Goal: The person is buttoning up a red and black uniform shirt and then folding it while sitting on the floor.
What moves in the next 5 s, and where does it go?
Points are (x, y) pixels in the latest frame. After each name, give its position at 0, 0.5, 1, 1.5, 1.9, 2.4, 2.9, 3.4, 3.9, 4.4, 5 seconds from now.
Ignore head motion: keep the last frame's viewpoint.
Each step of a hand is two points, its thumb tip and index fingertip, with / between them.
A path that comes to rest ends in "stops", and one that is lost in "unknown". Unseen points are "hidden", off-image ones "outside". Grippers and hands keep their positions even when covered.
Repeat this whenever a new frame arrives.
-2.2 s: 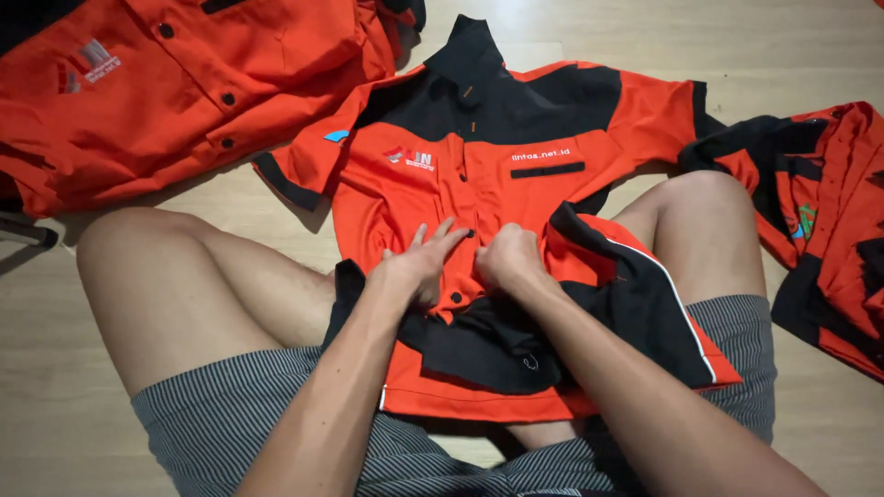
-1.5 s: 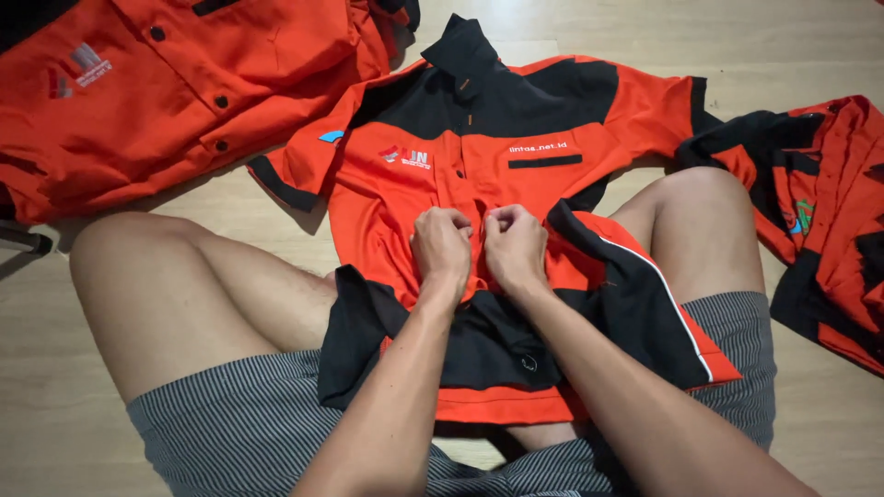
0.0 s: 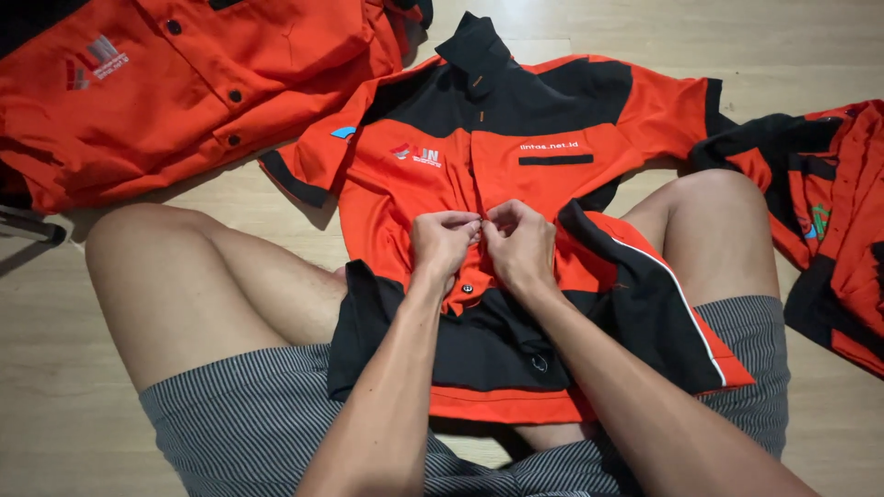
red and black uniform shirt: (488, 221) (487, 219) (486, 221) (487, 219) (487, 220) (487, 220) (485, 221) (485, 221) (484, 220) (489, 229) (480, 242)
left hand: (478, 227)/(477, 215) (476, 224)/(474, 214) (477, 222)/(475, 212) (479, 221)/(475, 208) (482, 213)/(476, 209) (481, 215)/(481, 216) (472, 224)/(472, 218) (474, 218)/(479, 213) (475, 216)/(482, 213) (472, 274)/(464, 239) (473, 207)/(468, 205)
right hand: (489, 226)/(489, 218) (479, 228)/(479, 223) (490, 220)/(492, 208) (488, 219)/(489, 213) (482, 223)/(487, 215) (486, 221)/(489, 215) (483, 224)/(486, 219) (490, 221)/(487, 220) (489, 214)/(482, 214) (499, 270)/(508, 263) (475, 222)/(487, 215)

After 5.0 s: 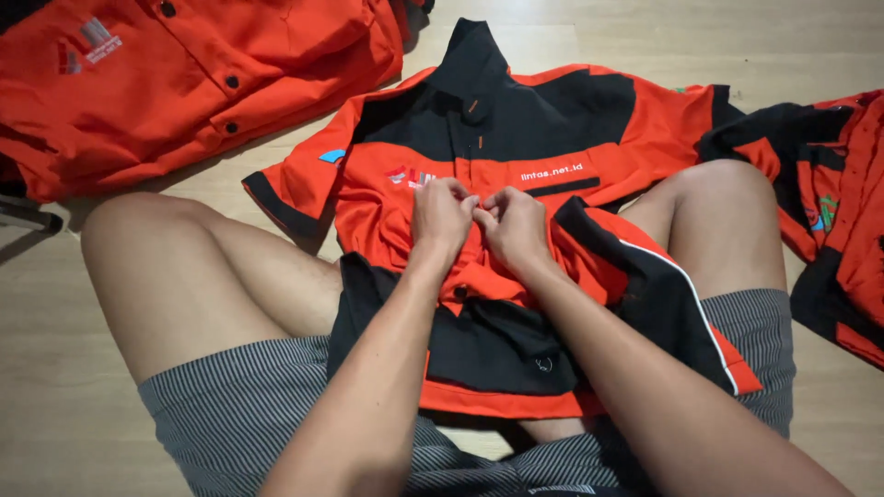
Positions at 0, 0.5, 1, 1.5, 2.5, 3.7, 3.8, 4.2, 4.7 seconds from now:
left hand: (474, 199)/(469, 197) (480, 197)/(482, 191) (476, 186)/(475, 182) (493, 182)/(484, 181) (479, 195)/(477, 194) (494, 186)/(485, 192) (493, 189)/(485, 191) (479, 198)/(476, 195) (479, 206)/(478, 197)
right hand: (476, 214)/(488, 207) (497, 194)/(497, 187) (497, 191)/(498, 183) (500, 193)/(499, 180) (492, 192)/(492, 172) (486, 201)/(489, 195) (486, 202)/(488, 195) (486, 206)/(486, 199) (487, 205)/(488, 205)

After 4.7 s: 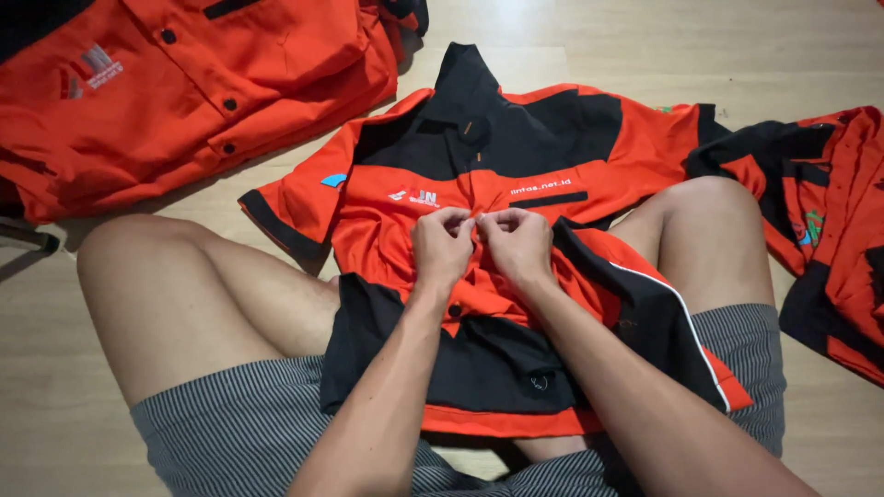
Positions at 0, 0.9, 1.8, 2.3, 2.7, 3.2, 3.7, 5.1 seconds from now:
left hand: (472, 222)/(471, 213) (467, 224)/(465, 214) (468, 212)/(470, 211) (468, 208)/(471, 210) (469, 216)/(449, 206) (437, 233)/(436, 216) (444, 200)/(457, 191) (471, 212)/(470, 201)
right hand: (480, 221)/(481, 221) (483, 223)/(480, 224) (479, 219)/(483, 221) (480, 213)/(478, 210) (489, 243)/(501, 193) (491, 217)/(499, 222) (494, 191)/(493, 194) (481, 213)/(484, 204)

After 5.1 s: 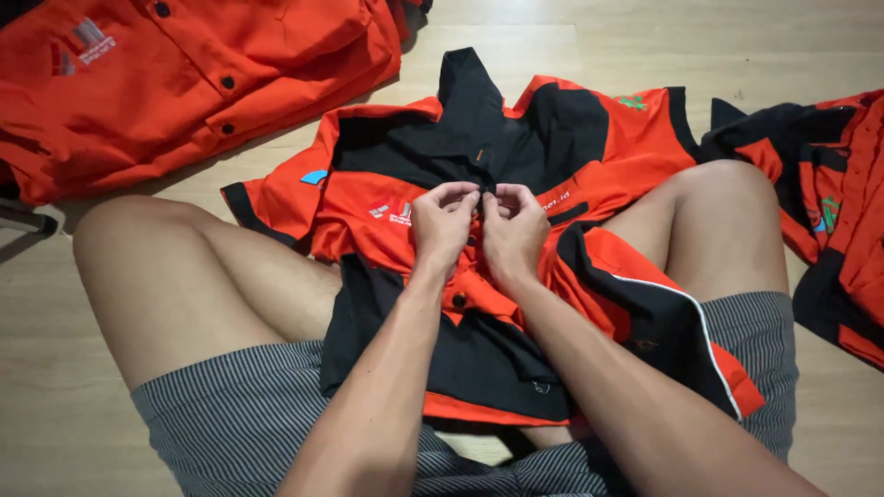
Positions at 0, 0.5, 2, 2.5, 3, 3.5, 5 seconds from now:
right hand: (487, 198)/(490, 189) (485, 201)/(488, 190) (480, 197)/(486, 190) (475, 194)/(480, 195) (468, 199)/(474, 192) (468, 201)/(473, 195) (475, 196)/(471, 198)

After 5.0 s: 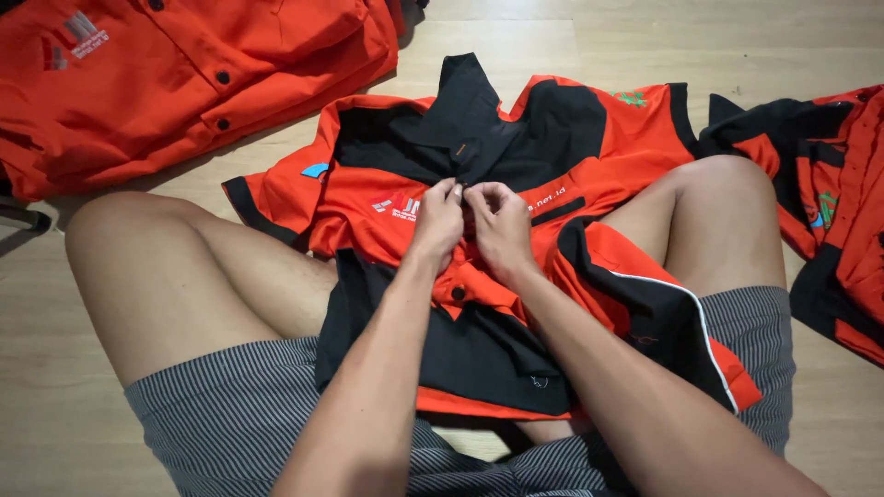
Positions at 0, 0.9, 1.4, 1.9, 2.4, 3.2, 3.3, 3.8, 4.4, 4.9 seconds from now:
left hand: (461, 186)/(471, 180) (460, 182)/(445, 142) (442, 214)/(384, 165) (442, 266)/(434, 189) (424, 195)/(424, 183) (420, 142)/(411, 133) (413, 153)/(407, 146) (406, 149)/(408, 148) (425, 140)/(426, 137) (427, 163)/(421, 143)
right hand: (471, 191)/(468, 193) (475, 207)/(469, 165) (494, 190)/(524, 152) (446, 157)/(439, 104) (516, 159)/(534, 142) (524, 154)/(521, 140) (520, 166)/(516, 142) (510, 151)/(511, 151) (543, 129)/(538, 132) (507, 165)/(528, 166)

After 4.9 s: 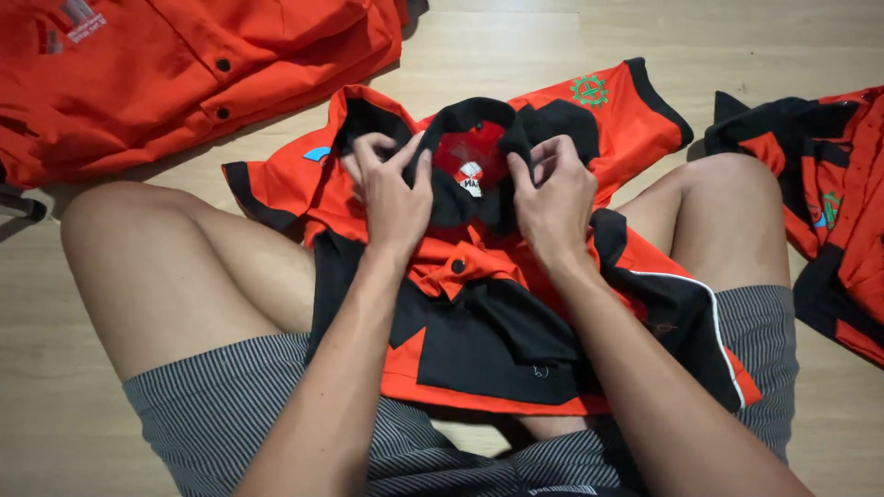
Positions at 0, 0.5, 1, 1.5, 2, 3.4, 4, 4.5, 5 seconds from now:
red and black uniform shirt: (477, 244) (478, 241) (476, 241) (478, 245) (476, 243) (473, 226) (483, 215) (480, 191) (482, 176)
left hand: (431, 157)/(424, 135) (426, 161)/(377, 117) (419, 166)/(405, 176) (423, 183)/(383, 142) (415, 137)/(415, 128) (440, 177)/(436, 168) (453, 166)/(456, 130) (449, 224)/(437, 144) (443, 196)/(419, 195)
right hand: (512, 160)/(533, 161) (522, 170)/(562, 140) (525, 185)/(545, 165) (471, 194)/(492, 191) (539, 142)/(541, 135) (498, 182)/(498, 159) (442, 248)/(469, 203) (492, 206)/(500, 183) (491, 211)/(501, 198)

